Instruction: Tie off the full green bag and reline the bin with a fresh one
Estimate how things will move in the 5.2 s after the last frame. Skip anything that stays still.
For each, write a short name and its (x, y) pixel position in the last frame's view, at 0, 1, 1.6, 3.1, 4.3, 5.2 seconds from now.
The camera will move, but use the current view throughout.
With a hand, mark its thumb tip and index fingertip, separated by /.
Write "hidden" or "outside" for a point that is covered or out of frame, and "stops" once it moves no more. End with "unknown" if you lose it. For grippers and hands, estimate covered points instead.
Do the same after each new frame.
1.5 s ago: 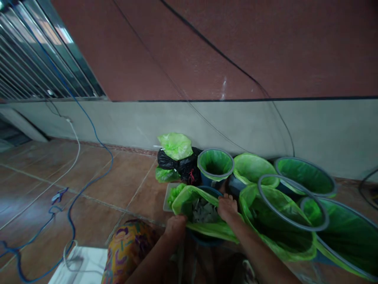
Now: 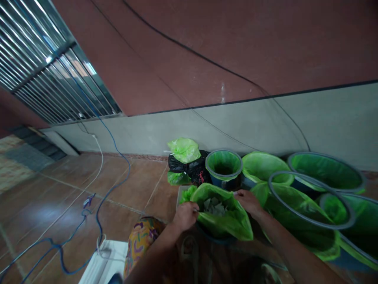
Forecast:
left hand: (195, 214)/(200, 213) (202, 206)/(206, 207) (228, 205)/(223, 204) (220, 200)/(217, 194) (207, 195)/(206, 191) (203, 190)/(201, 192)
right hand: (234, 196)/(233, 199) (233, 189)/(232, 190) (223, 190)/(225, 186) (228, 176)/(229, 177) (220, 189)/(218, 183) (214, 212)/(212, 215)

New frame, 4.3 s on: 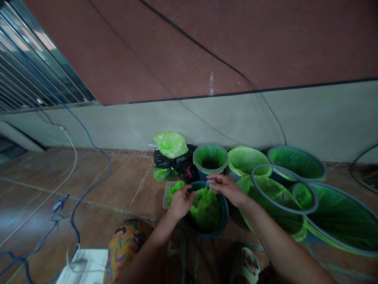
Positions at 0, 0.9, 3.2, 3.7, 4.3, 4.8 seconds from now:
left hand: (194, 192)/(193, 188) (189, 188)/(188, 190) (212, 201)/(213, 209) (205, 196)/(205, 205) (207, 205)/(209, 204) (203, 201)/(206, 200)
right hand: (207, 186)/(205, 180) (200, 207)/(198, 210) (201, 186)/(200, 184) (210, 199)/(208, 199) (212, 197)/(207, 198) (207, 201)/(202, 203)

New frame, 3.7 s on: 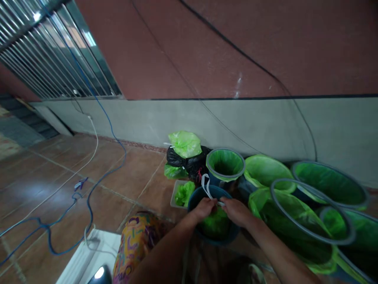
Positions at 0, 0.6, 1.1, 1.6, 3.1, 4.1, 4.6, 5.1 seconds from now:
green drawstring bag with paper scraps: (214, 222) (215, 221) (214, 222) (217, 221) (219, 219) (222, 220) (220, 221) (219, 219)
left hand: (216, 201)/(216, 210) (218, 210)/(220, 210) (214, 206)/(217, 205) (213, 208)/(214, 208) (210, 202)/(210, 206) (226, 202)/(221, 204) (222, 201)/(217, 202) (222, 202)/(215, 200)
right hand: (222, 205)/(219, 204) (224, 203)/(218, 203) (218, 206)/(213, 207) (218, 204)/(216, 206) (227, 193)/(225, 201) (220, 184)/(218, 194) (221, 202)/(216, 205) (222, 202)/(222, 207)

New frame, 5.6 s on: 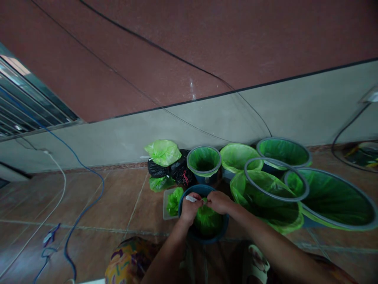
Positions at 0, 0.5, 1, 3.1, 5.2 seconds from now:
green drawstring bag with paper scraps: (207, 219) (209, 221) (208, 221) (204, 214) (151, 206)
left hand: (203, 203)/(200, 202) (200, 204)/(199, 194) (201, 203)/(199, 201) (196, 186)/(199, 181) (162, 203)/(160, 200)
right hand: (207, 204)/(208, 208) (203, 203)/(200, 208) (203, 204)/(203, 210) (201, 196)/(199, 192) (173, 190)/(174, 192)

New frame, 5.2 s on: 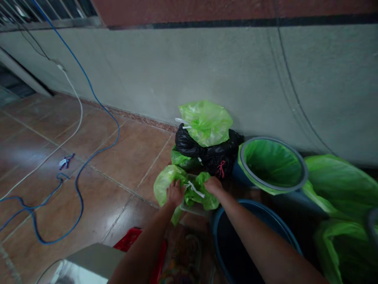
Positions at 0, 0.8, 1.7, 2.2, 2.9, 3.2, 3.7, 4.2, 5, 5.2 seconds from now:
empty green bin liner: (203, 192) (311, 198) (247, 252) (249, 260) (256, 265) (259, 252) (273, 274) (270, 255) (282, 268) (283, 263)
left hand: (183, 187)/(179, 180) outside/(351, 199) (294, 235)/(288, 233) (259, 226)/(257, 222) (276, 239)/(279, 239) (229, 207)/(234, 202) (273, 239)/(282, 240) (250, 224)/(260, 219) (265, 231)/(276, 226) (254, 224)/(263, 217)
right hand: (202, 180)/(202, 181) outside (298, 250)/(289, 249) (322, 256)/(314, 246) (308, 263)/(308, 255) (351, 278)/(347, 275) (304, 272)/(297, 238) (351, 268)/(335, 269) (347, 260)/(329, 251) outside/(369, 262)

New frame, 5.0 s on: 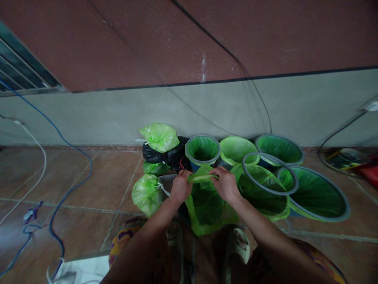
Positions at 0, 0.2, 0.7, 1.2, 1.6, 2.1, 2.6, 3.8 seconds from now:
left hand: (189, 182)/(193, 178) (185, 182)/(188, 176) (182, 181)/(185, 178) (202, 188)/(199, 179) (188, 182)/(196, 179) (192, 181)/(196, 179) (182, 180)/(186, 179) (194, 180)/(195, 175)
right hand: (213, 177)/(208, 177) (221, 173)/(219, 174) (219, 191)/(217, 177) (210, 179)/(206, 178) (208, 187)/(205, 178) (206, 178)/(202, 181) (215, 181)/(210, 172) (206, 181)/(203, 164)

